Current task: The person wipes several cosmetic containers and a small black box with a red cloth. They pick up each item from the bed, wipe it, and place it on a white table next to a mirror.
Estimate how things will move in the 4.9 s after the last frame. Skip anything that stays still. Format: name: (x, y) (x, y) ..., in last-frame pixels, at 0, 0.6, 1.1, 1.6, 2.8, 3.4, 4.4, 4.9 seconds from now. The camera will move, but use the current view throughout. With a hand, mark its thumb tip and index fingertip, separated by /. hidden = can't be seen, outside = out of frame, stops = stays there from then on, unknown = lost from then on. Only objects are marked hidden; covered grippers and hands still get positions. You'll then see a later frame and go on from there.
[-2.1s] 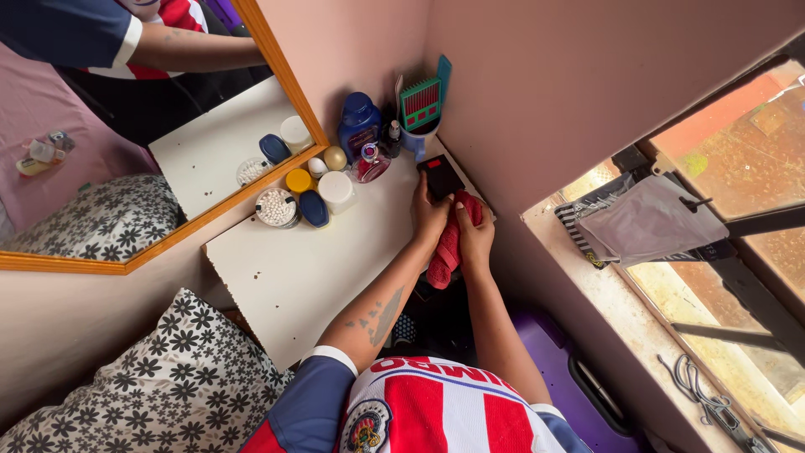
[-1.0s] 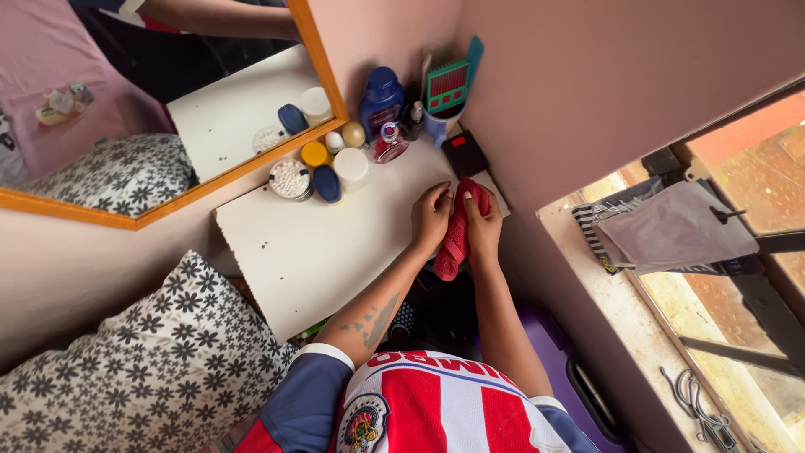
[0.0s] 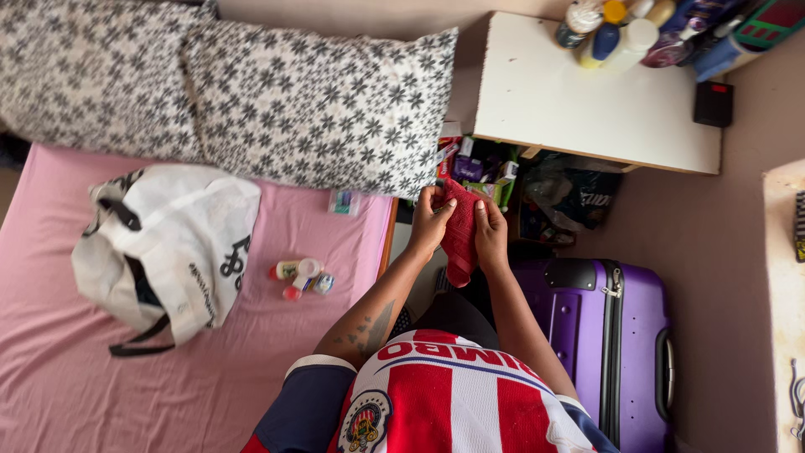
red cloth: (460, 229) (402, 283) (371, 284) (370, 254) (411, 249) (426, 253) (426, 261) (424, 264)
flat clear plastic case with teal label: (343, 201) (343, 201) (343, 201) (343, 201) (331, 215) (399, 250) stops
left hand: (455, 199)/(447, 191) (385, 249)/(377, 242) (350, 273)/(356, 268) (355, 246)/(336, 240) (363, 223)/(347, 201) (381, 230)/(411, 237) (408, 224)/(416, 245) (394, 222)/(409, 237)
right hand: (480, 204)/(469, 195) (401, 268)/(396, 254) (367, 272)/(363, 256) (367, 245)/(374, 231) (409, 239)/(418, 230) (425, 245)/(431, 229) (428, 273)/(430, 245) (428, 275)/(424, 250)

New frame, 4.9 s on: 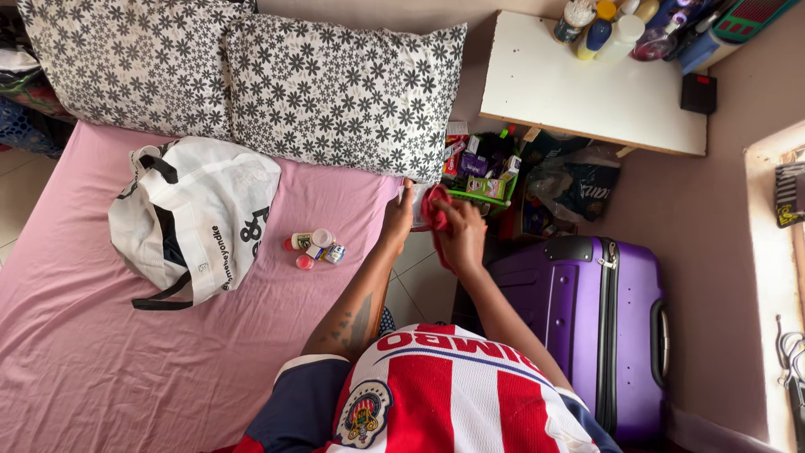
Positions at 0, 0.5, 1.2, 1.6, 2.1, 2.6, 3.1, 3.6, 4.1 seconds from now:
red cloth: (436, 216) (441, 208) (446, 218) (458, 229) (439, 213) (435, 214) (501, 216) (481, 212) (462, 212)
flat clear plastic case with teal label: (419, 205) (421, 208) (427, 208) (431, 208) (420, 206) (422, 203) (450, 208) (459, 219) (446, 221)
left hand: (409, 182)/(421, 202) (419, 184)/(426, 208) (422, 185)/(417, 211) (418, 190)/(415, 208) (415, 192)/(432, 200) (406, 188)/(431, 189) (457, 217)/(456, 196) (452, 229)/(459, 205) (454, 226)/(453, 208)
right hand: (440, 228)/(436, 202) (446, 221)/(440, 201) (449, 231)/(447, 206) (459, 212)/(458, 197) (442, 223)/(441, 196) (438, 228)/(430, 207) (500, 208)/(531, 180) (481, 220)/(481, 196) (471, 227)/(465, 204)

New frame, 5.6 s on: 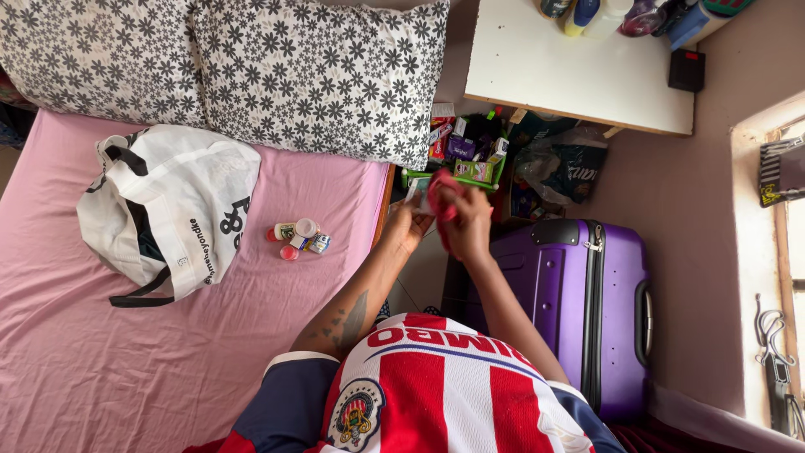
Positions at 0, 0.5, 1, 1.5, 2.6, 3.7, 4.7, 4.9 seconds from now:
red cloth: (443, 204) (466, 200) (459, 211) (492, 198) (562, 88) (655, 83) (647, 81) (648, 83)
flat clear plastic case with teal label: (420, 195) (425, 194) (448, 186) (484, 172) (547, 64) (671, 42) (683, 37) (677, 42)
left hand: (418, 191)/(423, 194) (428, 198)/(413, 186) (440, 195)/(445, 190) (473, 181)/(479, 177) (527, 51)/(535, 58) (661, 47)/(645, 53) (664, 56)/(660, 39) (662, 58)/(659, 40)
right hand: (445, 216)/(441, 191) (468, 207)/(468, 181) (460, 223)/(454, 198) (494, 212)/(493, 184) (577, 71)/(596, 58) (681, 68)/(688, 69) (680, 63)/(677, 64) (678, 63)/(677, 63)

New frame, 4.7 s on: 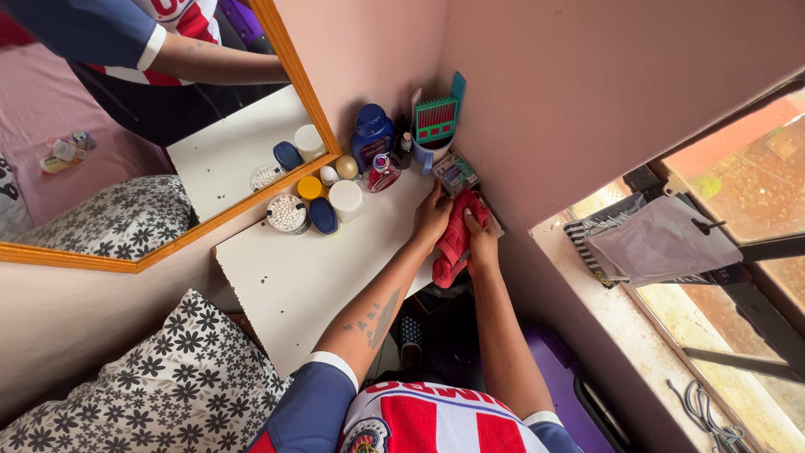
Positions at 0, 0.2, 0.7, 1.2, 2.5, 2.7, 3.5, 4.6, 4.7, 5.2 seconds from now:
red cloth: (455, 235) (457, 238) (444, 289) (388, 422) outside outside outside outside outside outside
left hand: (452, 199)/(438, 177) (452, 198)/(438, 175) (438, 255)/(444, 244) (363, 389)/(380, 373) outside outside outside outside outside outside
right hand: (469, 209)/(469, 200) (468, 211)/(468, 201) (455, 261)/(451, 252) (399, 403)/(385, 376) outside outside outside outside outside outside

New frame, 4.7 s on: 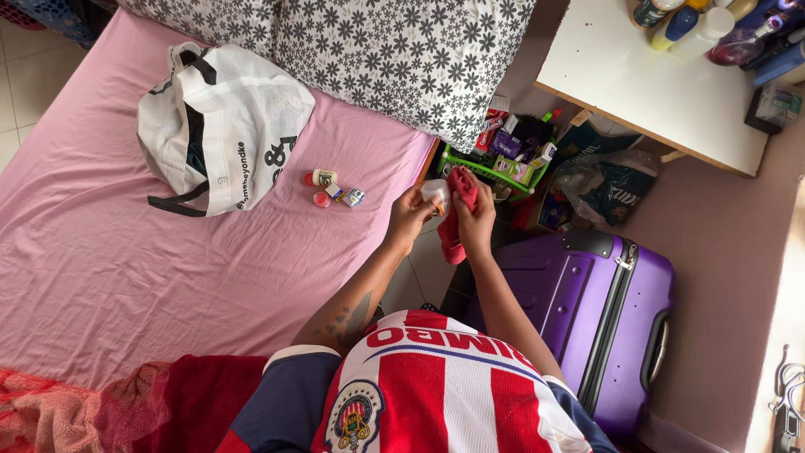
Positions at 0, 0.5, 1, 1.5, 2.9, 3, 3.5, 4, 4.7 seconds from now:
red cloth: (457, 209) (462, 208) (463, 205) (465, 213) (452, 216) (458, 217) (442, 208) (466, 206) (515, 222)
small translucent jar with orange label: (435, 195) (441, 198) (439, 192) (444, 199) (433, 196) (438, 201) (424, 190) (438, 197) (493, 208)
left hand: (438, 197)/(435, 182) (434, 193)/(439, 183) (442, 195)/(445, 188) (441, 199)/(448, 196) (436, 196)/(440, 199) (444, 205)/(446, 198) (425, 186)/(433, 180) (436, 194)/(442, 190) (492, 201)/(498, 194)
right hand: (456, 194)/(465, 171) (465, 187)/(468, 173) (464, 187)/(476, 163) (468, 192)/(482, 172) (453, 198)/(466, 174) (461, 197)/(473, 174) (447, 223)/(445, 196) (473, 212)/(473, 184) (516, 211)/(533, 186)

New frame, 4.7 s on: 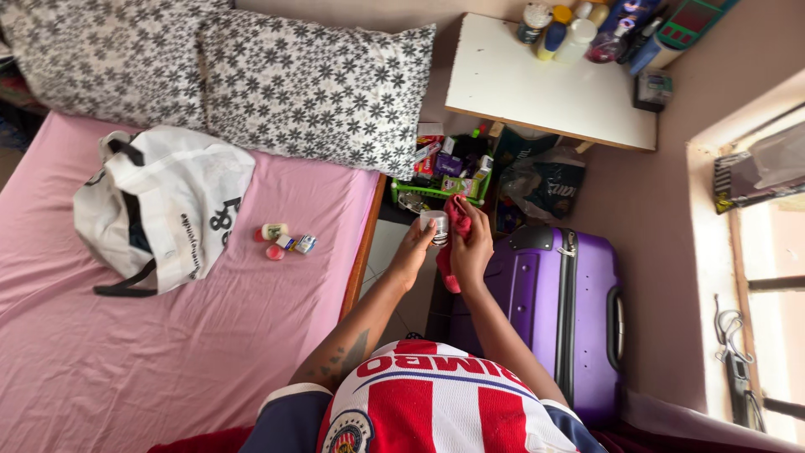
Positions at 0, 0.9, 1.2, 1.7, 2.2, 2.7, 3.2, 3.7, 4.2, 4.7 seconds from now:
red cloth: (454, 235) (503, 162) (508, 136) (532, 112) (538, 97) (536, 84) (541, 85) (585, 100) (589, 104) (573, 97)
small translucent jar with orange label: (434, 226) (486, 152) (496, 116) (532, 74) (535, 34) (512, 30) (528, 46) (586, 57) (609, 55) (599, 47)
left hand: (432, 220)/(438, 213) (491, 160)/(490, 151) (495, 124)/(497, 117) (525, 79)/(532, 75) (535, 50)/(528, 36) (514, 47)/(502, 28) (527, 69)/(522, 45) (580, 78)/(582, 53) (583, 80)/(590, 67) (572, 72)/(577, 67)
right hand: (454, 226)/(462, 200) (505, 159)/(518, 135) (519, 123)/(531, 107) (552, 91)/(550, 87) (550, 65)/(544, 73) (549, 54)/(544, 62) (553, 53)/(546, 63) (610, 72)/(598, 81) (610, 74)/(599, 81) (594, 67)/(584, 74)

